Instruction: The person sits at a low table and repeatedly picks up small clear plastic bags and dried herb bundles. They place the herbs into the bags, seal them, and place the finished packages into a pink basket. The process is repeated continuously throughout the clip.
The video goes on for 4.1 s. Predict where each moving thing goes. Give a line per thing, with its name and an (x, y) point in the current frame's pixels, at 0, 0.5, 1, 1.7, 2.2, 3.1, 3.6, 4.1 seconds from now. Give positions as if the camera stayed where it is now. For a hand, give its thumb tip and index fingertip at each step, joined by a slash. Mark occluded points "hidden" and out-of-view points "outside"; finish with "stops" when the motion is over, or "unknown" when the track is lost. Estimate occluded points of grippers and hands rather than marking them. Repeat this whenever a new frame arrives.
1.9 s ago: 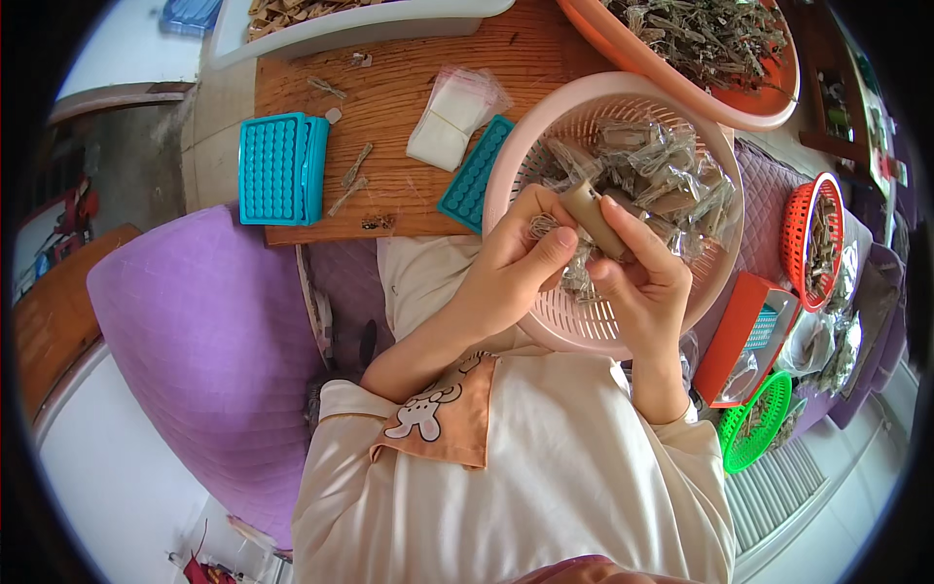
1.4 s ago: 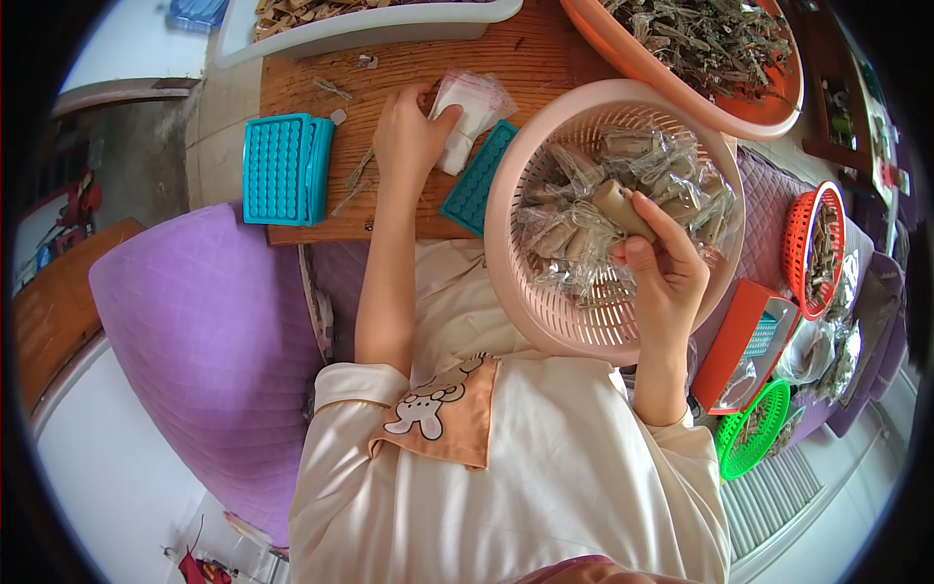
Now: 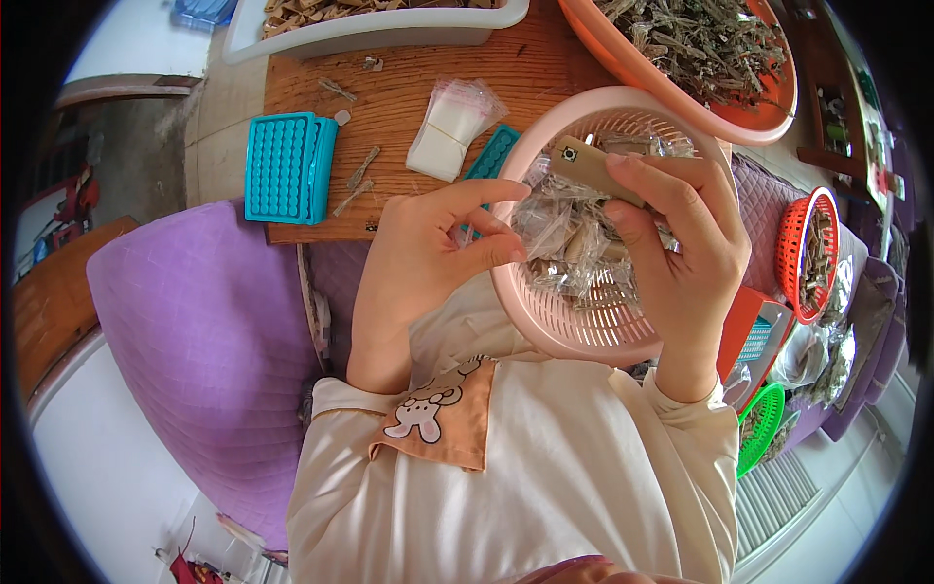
tan paper tube: (598, 171) (576, 210) (605, 198) (571, 238) (564, 238) (549, 263) (537, 256) (537, 250)
small clear plastic bag: (534, 222) (547, 211) (553, 200) (565, 249) (560, 259) (542, 288) (552, 277) (557, 242)
left hand: (517, 249)/(515, 193) (526, 255)/(523, 195) (542, 251)/(525, 175) (573, 274)/(577, 231) (555, 252)/(581, 225) (534, 268)/(569, 264) (527, 241)/(561, 231) (555, 218)/(558, 185)
right hand: (614, 202)/(619, 166) (603, 224)/(592, 187) (640, 196)/(621, 167) (585, 228)/(580, 201) (589, 250)/(582, 199) (593, 245)/(583, 215) (582, 246)/(574, 215) (559, 235)/(558, 206)

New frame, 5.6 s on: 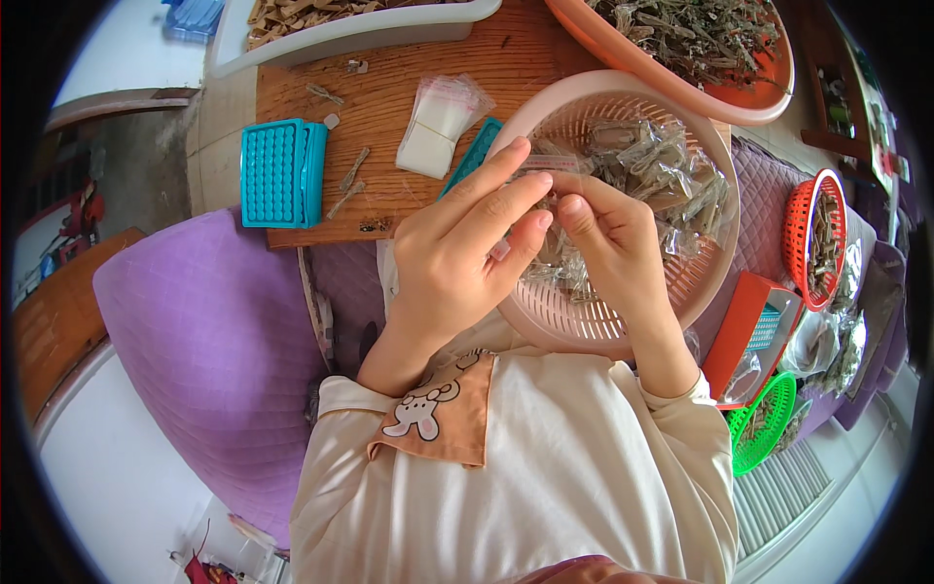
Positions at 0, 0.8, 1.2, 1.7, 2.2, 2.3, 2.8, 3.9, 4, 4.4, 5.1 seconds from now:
tan paper tube: hidden (552, 227) (555, 262) (556, 272) (578, 280) (577, 284) (551, 279) hidden hidden hidden hidden
small clear plastic bag: (552, 219) (549, 216) (564, 245) (569, 260) (587, 268) (586, 270) (568, 264) hidden hidden hidden hidden
left hand: (536, 206)/(537, 176) (387, 163)/(382, 152) (537, 215)/(518, 221) (525, 221)/(515, 217) (549, 235)/(538, 223) (554, 246)/(536, 220) (552, 246)/(529, 244) (385, 148)/(410, 193) (395, 149)/(418, 178) (423, 165)/(445, 194) (513, 247)/(520, 252)
right hand: (556, 197)/(538, 177) (586, 216)/(566, 183) (600, 216)/(552, 198) (617, 199)/(592, 215) (608, 209)/(617, 251) (611, 225)/(620, 262) (622, 274)/(585, 244) (654, 173)/(646, 146) (651, 199)/(643, 183) (612, 303)/(614, 301) (663, 320)/(625, 310)

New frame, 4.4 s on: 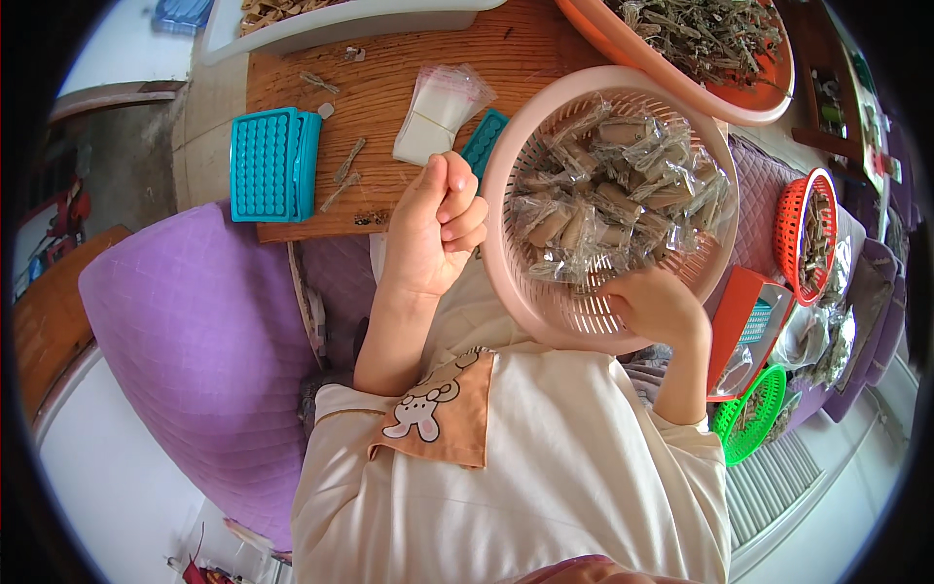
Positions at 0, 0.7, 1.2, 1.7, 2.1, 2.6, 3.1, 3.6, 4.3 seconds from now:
tan paper tube: hidden (669, 284) (631, 220) (551, 195) (588, 176) (593, 174) (617, 161) (559, 189) (535, 240)
small clear plastic bag: hidden hidden hidden hidden (442, 99) (405, 64) (494, 146) (534, 189) (525, 250)
wrapped dried herb bundle: hidden hidden (571, 267) (509, 199) hidden hidden hidden hidden hidden
left hand: (429, 154)/(452, 185) (526, 241)/(528, 246) (579, 281)/(562, 285) (532, 207)/(532, 205) (423, 93)/(400, 83) (409, 84)/(406, 93) (485, 177)/(472, 137) (504, 222)/(499, 174) (543, 265)/(540, 209)
right hand: (611, 297)/(613, 295) (670, 315)/(631, 305) (652, 237)/(590, 216) (559, 225)/(558, 168) (591, 199)/(588, 164) (602, 194)/(597, 162) (618, 199)/(649, 155) (593, 210)/(593, 174) (561, 241)/(545, 203)

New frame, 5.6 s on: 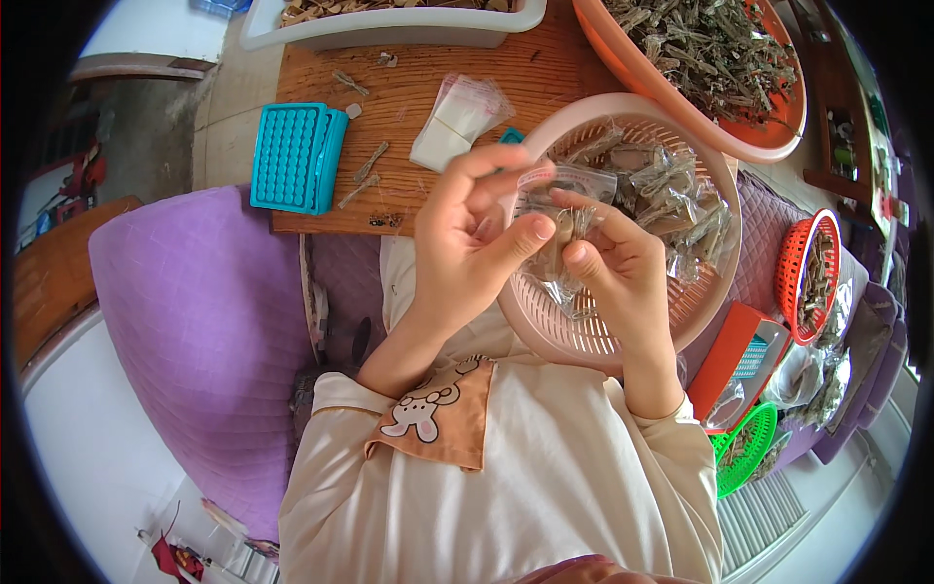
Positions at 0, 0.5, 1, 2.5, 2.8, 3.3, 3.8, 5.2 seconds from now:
tan paper tube: (555, 245) hidden hidden (589, 276) (607, 296) (724, 284) hidden hidden
small clear plastic bag: (563, 222) (570, 220) (550, 263) (592, 273) (605, 292) (723, 287) hidden hidden
left hand: (545, 228)/(517, 161) (569, 248)/(553, 210) (549, 225)/(549, 199) (535, 231)/(532, 224) (527, 241)/(498, 236) (144, 83)/(148, 91) (196, 43)/(195, 29) (451, 118)/(453, 105)
right hand: (558, 249)/(558, 195) (555, 249)/(555, 207) (555, 237)/(545, 212) (635, 214)/(631, 249) (638, 237)/(630, 273) (769, 265)/(750, 292) (650, 238)/(650, 221) (726, 217)/(696, 195)

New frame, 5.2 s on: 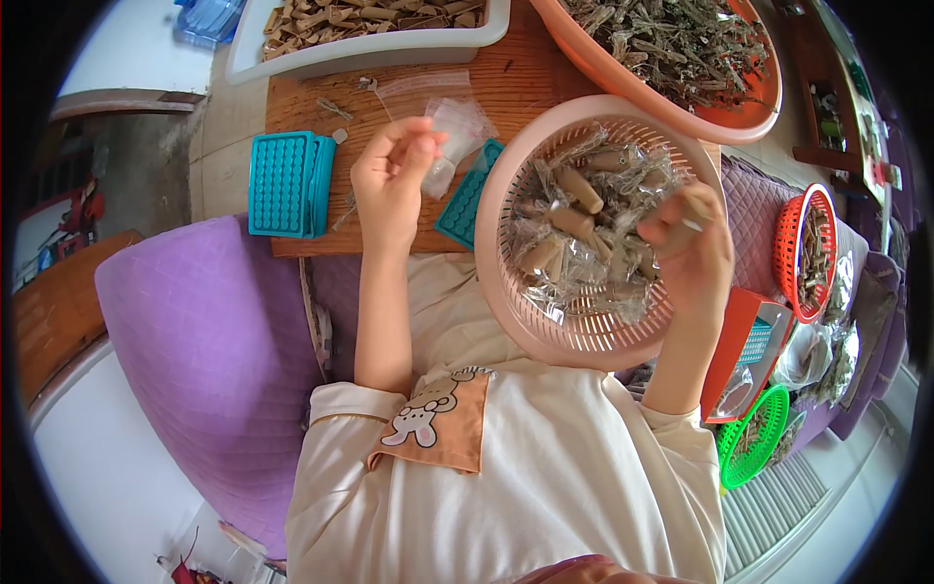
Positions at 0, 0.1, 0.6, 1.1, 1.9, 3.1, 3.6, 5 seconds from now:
tan paper tube: (683, 231) (673, 212) (687, 204) (639, 189) (654, 215) (628, 242) (653, 204) (589, 287)
small clear plastic bag: (430, 105) (453, 135) (622, 270) (598, 256) (504, 276) (537, 292) (596, 278) (540, 275)
wrapped dried herb bundle: hidden hidden hidden (590, 245) (525, 257) hidden hidden hidden
left hand: (427, 137)/(429, 124) (452, 170)/(455, 151) (590, 282)/(595, 230) (582, 248)/(585, 234) (504, 251)/(512, 242) (515, 269)/(513, 260) (563, 295)/(556, 205) (516, 253)/(520, 224)
right hand: (705, 202)/(673, 184) (705, 196)/(673, 178) (707, 189)/(687, 159) (644, 202)/(649, 152) (664, 228)/(675, 183) (658, 250)/(653, 207) (688, 211)/(669, 167) (590, 324)/(603, 251)

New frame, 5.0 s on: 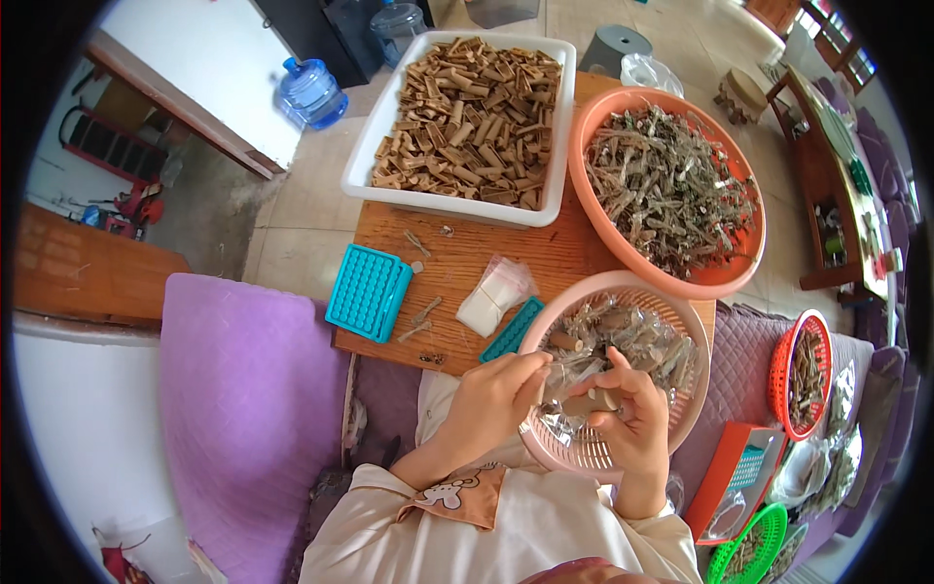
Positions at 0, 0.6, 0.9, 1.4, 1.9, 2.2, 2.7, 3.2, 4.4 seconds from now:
tan paper tube: (588, 403) (599, 377) (583, 363) (630, 340) (604, 334) (597, 348) (575, 362) (563, 373) (563, 371)
small clear plastic bag: (556, 397) (572, 398) (561, 385) (545, 310) (565, 341) (558, 358) (562, 367) (576, 360) (569, 363)
left hand: (542, 381)/(548, 361) (548, 403)/(571, 385) (542, 390)/(557, 372) (536, 336)/(528, 302) (553, 358)/(552, 322) (568, 373)/(567, 330) (570, 384)/(573, 337) (575, 359)/(565, 314) (520, 345)/(528, 338)
right hand: (586, 425)/(601, 381) (594, 385)/(601, 357) (585, 387)/(586, 347) (631, 355)/(646, 332) (615, 344)/(623, 321) (607, 356)/(609, 333) (579, 377)/(588, 348) (578, 368)/(584, 333) (598, 364)/(582, 346)

